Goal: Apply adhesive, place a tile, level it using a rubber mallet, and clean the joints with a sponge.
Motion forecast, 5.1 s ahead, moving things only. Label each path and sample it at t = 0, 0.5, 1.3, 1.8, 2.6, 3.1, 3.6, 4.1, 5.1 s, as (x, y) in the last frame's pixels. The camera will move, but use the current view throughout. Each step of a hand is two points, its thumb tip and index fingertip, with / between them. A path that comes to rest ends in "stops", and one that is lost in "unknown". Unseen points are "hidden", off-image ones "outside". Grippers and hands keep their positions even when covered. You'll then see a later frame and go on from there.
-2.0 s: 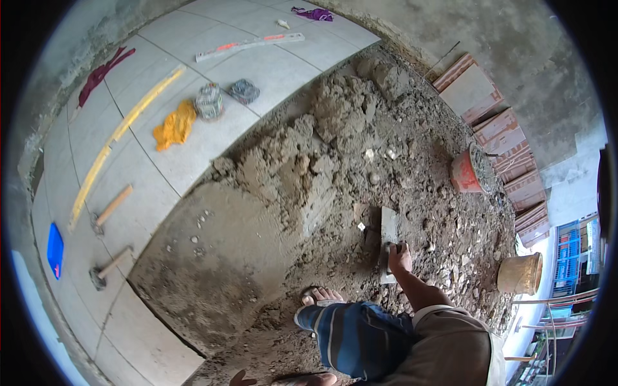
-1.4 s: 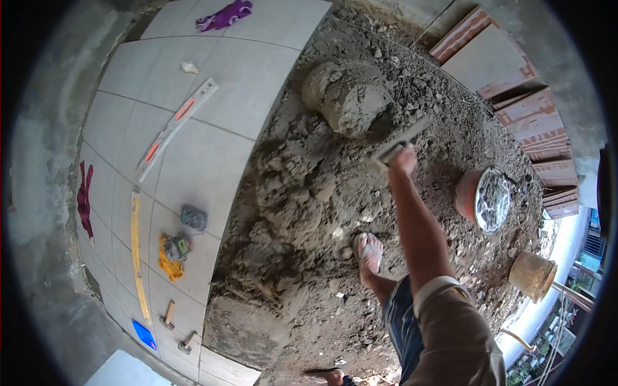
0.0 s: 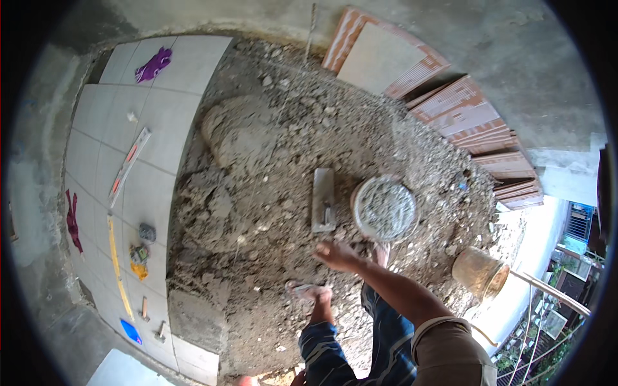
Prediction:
square grey floor tile: (456, 108) (456, 108) (460, 109) (422, 233) outside (199, 336) (189, 320) stops
left hand: (307, 369)/(308, 364) (325, 336)/(320, 331) (368, 366)/(355, 364) (385, 336)/(386, 311) outside (207, 361)/(208, 360) (196, 345)/(194, 344) stops
right hand: (313, 253)/(318, 245) (449, 99)/(461, 85) (481, 133)/(479, 126) (499, 237)/(482, 218) (206, 371)/(198, 355) (198, 324)/(206, 319) (194, 311)/(201, 307) stops

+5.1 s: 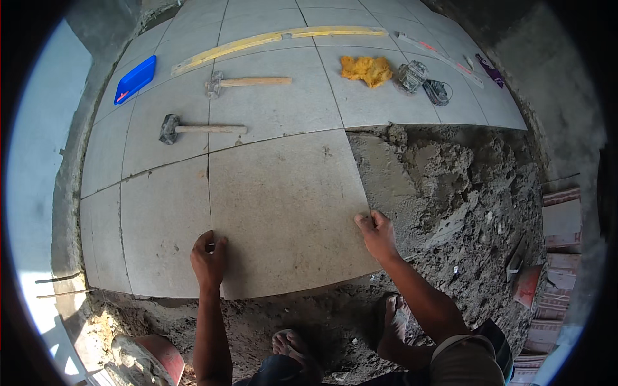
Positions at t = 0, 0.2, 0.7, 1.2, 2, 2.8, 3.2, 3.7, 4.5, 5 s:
black rubber mallet with pale wooden handle: (193, 129) (193, 129) (193, 129) (193, 129) (259, 160) (292, 194) (278, 202) (274, 194) (249, 183) (154, 260)
left hand: (223, 241)/(211, 234) (221, 241)/(210, 234) (228, 230)/(214, 224) (253, 228)/(217, 210) (258, 210)/(216, 192) (269, 224)/(229, 196) (266, 225)/(227, 197) (264, 225)/(225, 197) (255, 219)/(219, 196) (170, 247)/(143, 246)
right hand: (357, 217)/(366, 223) (354, 221)/(368, 207) (358, 224)/(370, 204) (284, 162)/(288, 144) (310, 181)/(314, 188) (325, 224)/(329, 219) (317, 226)/(322, 219) (305, 225)/(312, 213) (293, 209)/(302, 207) (187, 241)/(198, 230)

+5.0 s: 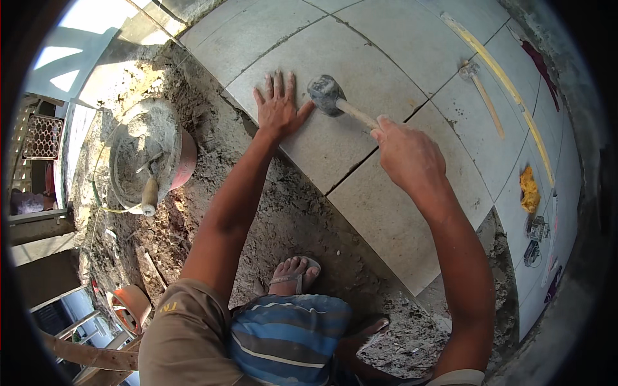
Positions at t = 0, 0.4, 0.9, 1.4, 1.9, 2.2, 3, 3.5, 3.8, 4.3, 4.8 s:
black rubber mallet with pale wooden handle: (346, 107) (360, 105) (353, 101) (375, 127) (479, 206) (463, 204) (480, 202) (465, 207) (446, 188) (480, 197) (462, 188)
left hand: (314, 102)/(289, 72) (319, 104)/(292, 73) (321, 106)/(295, 75) (321, 108)/(297, 77) (404, 189)/(392, 141) unknown
right hand: (380, 133)/(390, 136) (399, 129)/(407, 137) (392, 132)/(399, 134) (399, 169)/(404, 171) (445, 234)/(444, 233) (432, 231)/(435, 230) (451, 236)/(445, 232) (443, 237)/(441, 235) (435, 227)/(437, 225) (447, 229)/(450, 223) (437, 221)/(438, 222)

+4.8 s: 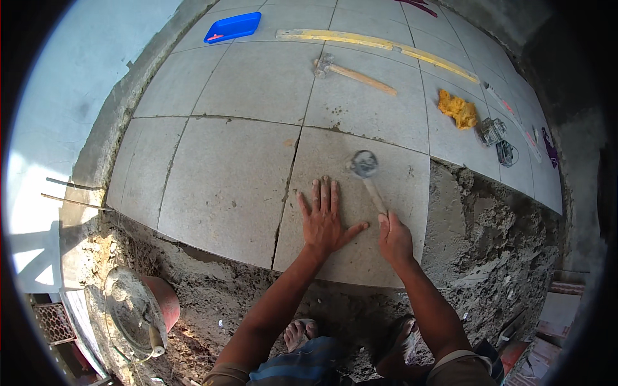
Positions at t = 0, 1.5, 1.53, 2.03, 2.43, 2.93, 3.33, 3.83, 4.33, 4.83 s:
black rubber mallet with pale wooden handle: (370, 183) (406, 189) (407, 188) (416, 188) (415, 189) (416, 190) (407, 161) (377, 160) (400, 156) (395, 212)
right hand: (383, 218)/(386, 216) (410, 227)/(415, 229) (410, 228)/(415, 229) (413, 229)/(417, 230) (412, 229)/(415, 229) (416, 230)/(417, 230) (404, 208)/(404, 207) (384, 201)/(389, 202) (409, 203)/(405, 205) (419, 245)/(418, 243)

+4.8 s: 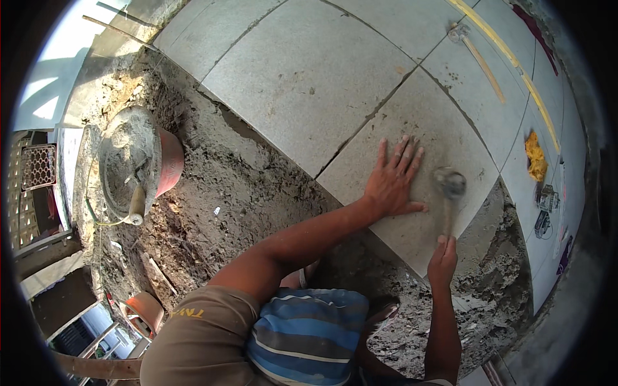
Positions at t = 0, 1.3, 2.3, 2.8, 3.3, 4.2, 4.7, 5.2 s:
black rubber mallet with pale wooden handle: (449, 200) (422, 239) (474, 219) (462, 193) (460, 164) (461, 169) (470, 209) (454, 199)
left hand: (429, 211)/(422, 149) (412, 194)/(406, 133) (418, 196)/(419, 133) (421, 195)/(426, 134) (425, 197)/(425, 134) (418, 194)/(424, 133) (424, 217)/(447, 165) (423, 216)/(442, 162)
right hand: (451, 243)/(449, 240) (423, 274)/(423, 273) (458, 256)/(451, 258) (453, 226)/(454, 230) (456, 198)/(460, 199) (458, 212)/(463, 214) (458, 244)/(463, 245) (450, 238)/(454, 241)

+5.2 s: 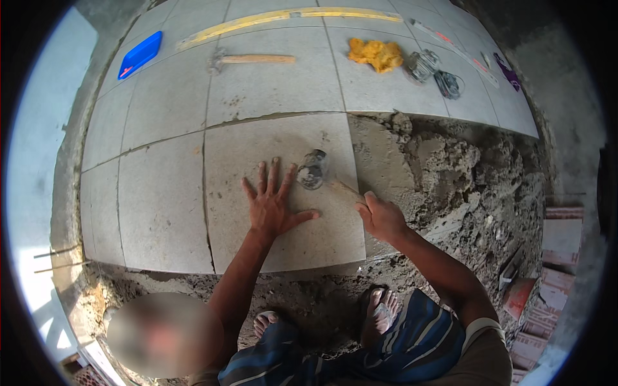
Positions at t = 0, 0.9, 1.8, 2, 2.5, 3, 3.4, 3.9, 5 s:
black rubber mallet with pale wooden handle: (328, 179) (294, 149) (332, 148) (386, 153) (358, 180) (388, 207) (366, 225) (358, 213) (370, 173)
left hand: (317, 218)/(289, 167) (300, 199)/(250, 164) (298, 197)/(245, 163) (289, 187)/(246, 163) (270, 181)/(245, 165) (295, 208)/(267, 174) unknown
right hand: (357, 209)/(367, 205) (320, 181)/(330, 183) (352, 199)/(356, 196) (382, 208)/(376, 212) (375, 222)/(375, 225) (383, 254)/(376, 251) (378, 256)/(382, 254) (374, 244)/(378, 242) (383, 219)/(384, 223)

